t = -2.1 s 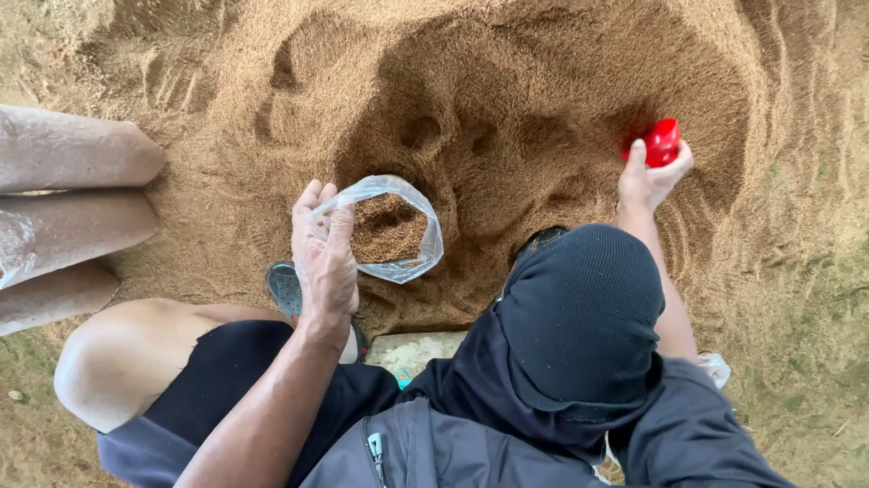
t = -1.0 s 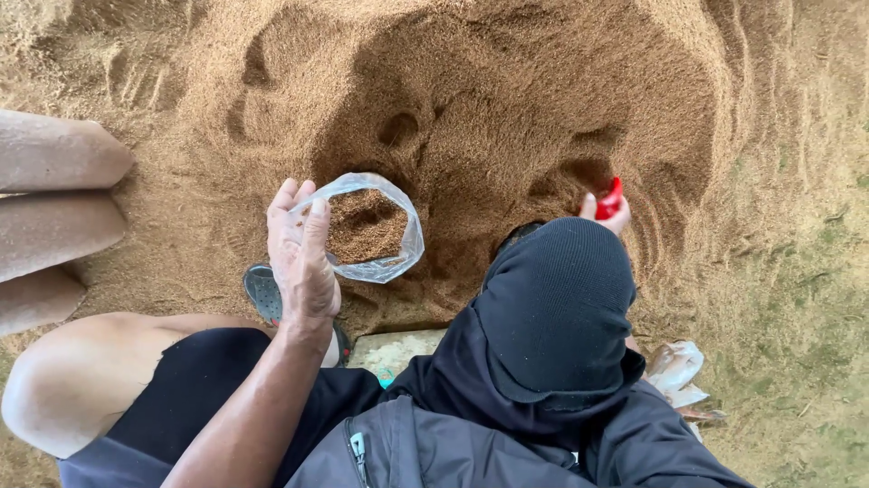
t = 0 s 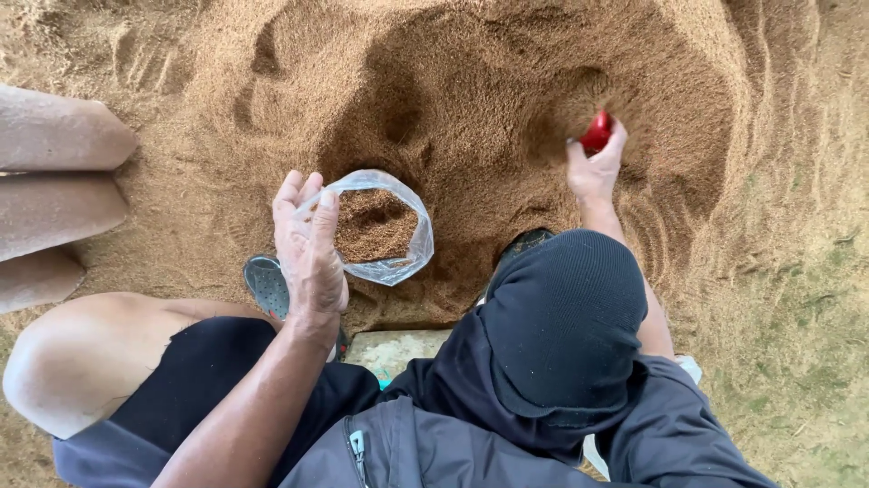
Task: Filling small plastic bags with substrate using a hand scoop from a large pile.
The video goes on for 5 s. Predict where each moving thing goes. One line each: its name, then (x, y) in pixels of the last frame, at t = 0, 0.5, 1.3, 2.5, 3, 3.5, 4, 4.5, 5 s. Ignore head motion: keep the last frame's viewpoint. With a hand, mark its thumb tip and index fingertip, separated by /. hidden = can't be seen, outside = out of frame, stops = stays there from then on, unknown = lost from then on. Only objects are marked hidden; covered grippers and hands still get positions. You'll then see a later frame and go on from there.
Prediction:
red plastic scoop: (597, 131) (686, 145) (532, 98) (512, 190) (508, 176) (473, 114) (417, 74) (451, 90) (411, 121)
clear plastic bag of substrate: (373, 228) (371, 231) (365, 241) (337, 179) (352, 212) (341, 186) (358, 166) (356, 160) (325, 182)
left hand: (329, 193)/(294, 175) (320, 204)/(288, 179) (329, 240)/(286, 228) (292, 205)/(287, 181) (276, 195)/(278, 148) (252, 149)/(278, 117) (261, 118)/(291, 109) (278, 125)/(296, 102) (209, 156)/(248, 136)
right hand: (568, 141)/(609, 119) (666, 140)/(708, 151) (523, 129)/(553, 71) (493, 176)/(532, 192) (516, 163)/(508, 169) (486, 107)/(484, 87) (401, 103)/(434, 25) (445, 105)/(472, 48) (380, 158)/(406, 174)

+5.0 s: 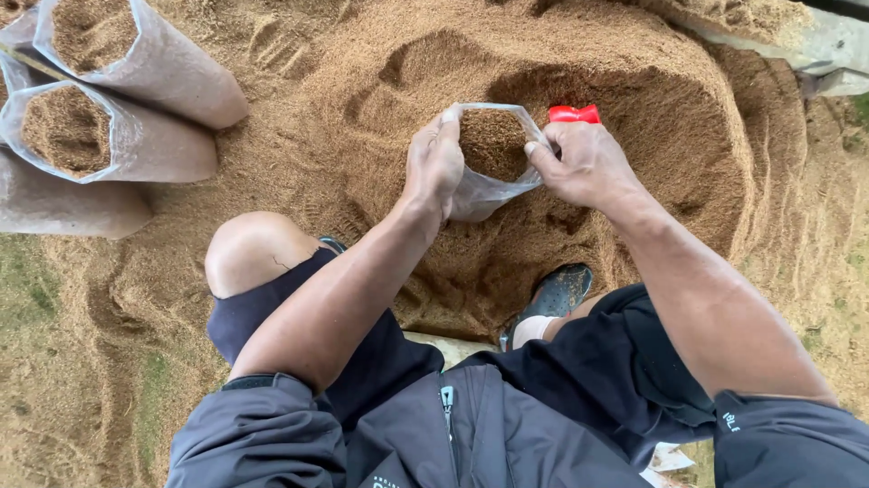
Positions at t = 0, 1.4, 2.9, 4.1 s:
clear plastic bag of substrate: (494, 156) (489, 161) (490, 159) (474, 169)
left hand: (454, 107)/(457, 106) (480, 153)/(432, 129) (451, 155)/(456, 130) (444, 135)/(448, 124)
right hand: (530, 150)/(542, 167) (496, 197)/(498, 188) (478, 190)/(477, 189) (469, 197)/(481, 155)

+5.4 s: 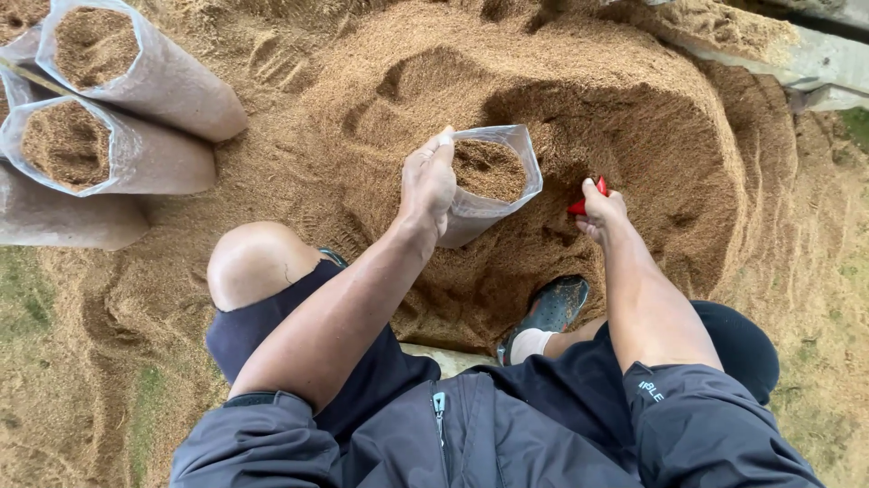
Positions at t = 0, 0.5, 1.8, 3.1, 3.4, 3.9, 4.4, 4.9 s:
red plastic scoop: (588, 198) (591, 191) (601, 90) (565, 144) stops
clear plastic bag of substrate: (487, 179) (494, 167) (503, 163) (488, 178) (480, 190) (482, 181) (477, 189) (474, 192)
left hand: (450, 148)/(453, 131) (448, 125)/(446, 111) (463, 123)/(456, 101) (456, 151)/(460, 134) (436, 152)/(442, 130) (449, 161)/(459, 143) (448, 150)/(448, 136) (460, 159)/(469, 146)
right hand: (587, 178)/(602, 192) (610, 173)/(586, 183) (577, 111)/(628, 67) (473, 248)/(476, 175) (511, 207)/(513, 199) (523, 230)/(468, 199) (497, 215)/(502, 211) (453, 246)/(463, 167)

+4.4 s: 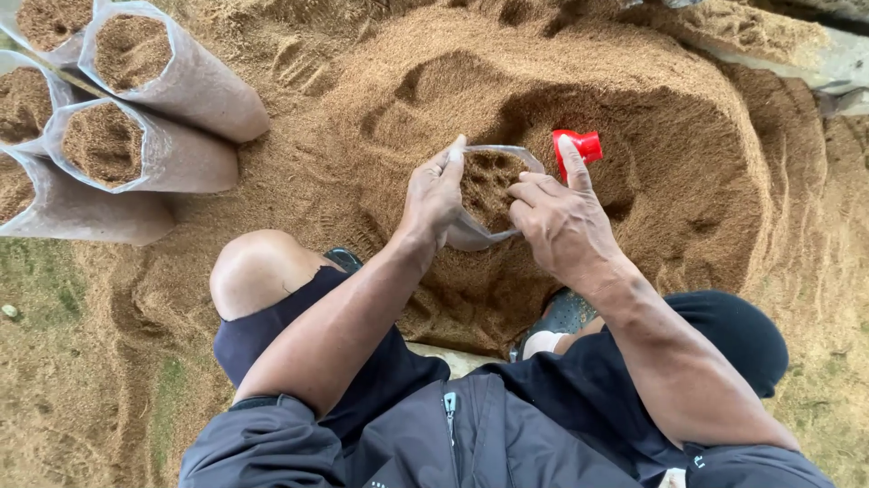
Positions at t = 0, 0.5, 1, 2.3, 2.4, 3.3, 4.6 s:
red plastic scoop: (580, 149) (580, 149) (570, 144) (616, 184) (619, 179) (559, 156) (615, 203)
clear plastic bag of substrate: (489, 194) (486, 197) (491, 191) (508, 183) (511, 183) (510, 190) (498, 193)
left hand: (461, 156)/(461, 141) (473, 164)/(482, 152) (452, 160)/(466, 154) (467, 150)/(473, 139) (475, 148)/(477, 137) (502, 140)/(507, 127) (474, 151)/(481, 137)
right hand: (509, 219)/(514, 216) (464, 250)/(476, 172) (561, 163)/(590, 121) (622, 171)/(616, 186) (628, 171)/(611, 180) (543, 184)/(565, 125) (486, 245)/(506, 157)

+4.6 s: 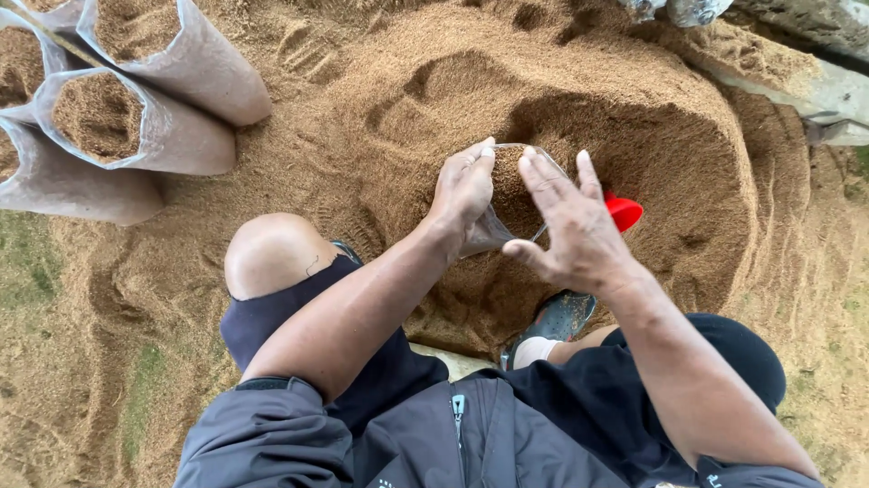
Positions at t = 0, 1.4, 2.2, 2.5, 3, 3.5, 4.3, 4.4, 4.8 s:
clear plastic bag of substrate: (508, 197) (487, 222) (486, 220) (480, 231) (481, 241) (446, 132) (181, 230) (172, 223) (152, 193)
left hand: (488, 153)/(494, 139) (490, 199)/(483, 161) (462, 187)/(452, 203) (455, 192)/(455, 217) (449, 213)/(451, 234) (345, 128)/(361, 105) (89, 279)/(107, 281) (87, 271)/(95, 270) (66, 244)/(86, 241)
right hand: (498, 248)/(520, 161) (482, 282)/(498, 221) (542, 216)/(552, 232) (534, 225)/(548, 247) (528, 211)/(542, 230) (576, 129)/(580, 142) (565, 135)/(568, 131) (554, 138)/(559, 131) (542, 157)/(546, 140)

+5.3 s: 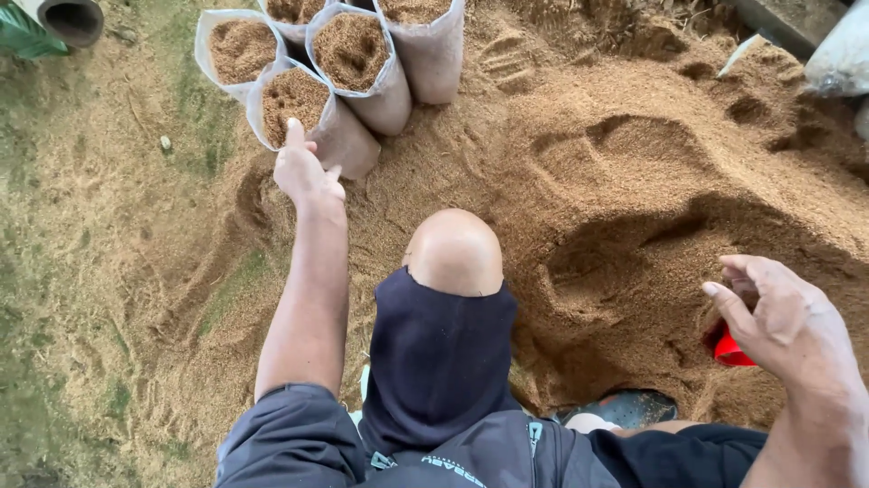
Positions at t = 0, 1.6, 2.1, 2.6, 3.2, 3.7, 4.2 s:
left hand: (293, 122)/(309, 137) (623, 194)/(598, 229) (653, 308)/(667, 283) (633, 297)/(648, 275) (616, 284)/(630, 263) stops
right hand: (711, 289)/(724, 261) outside outside outside outside outside outside

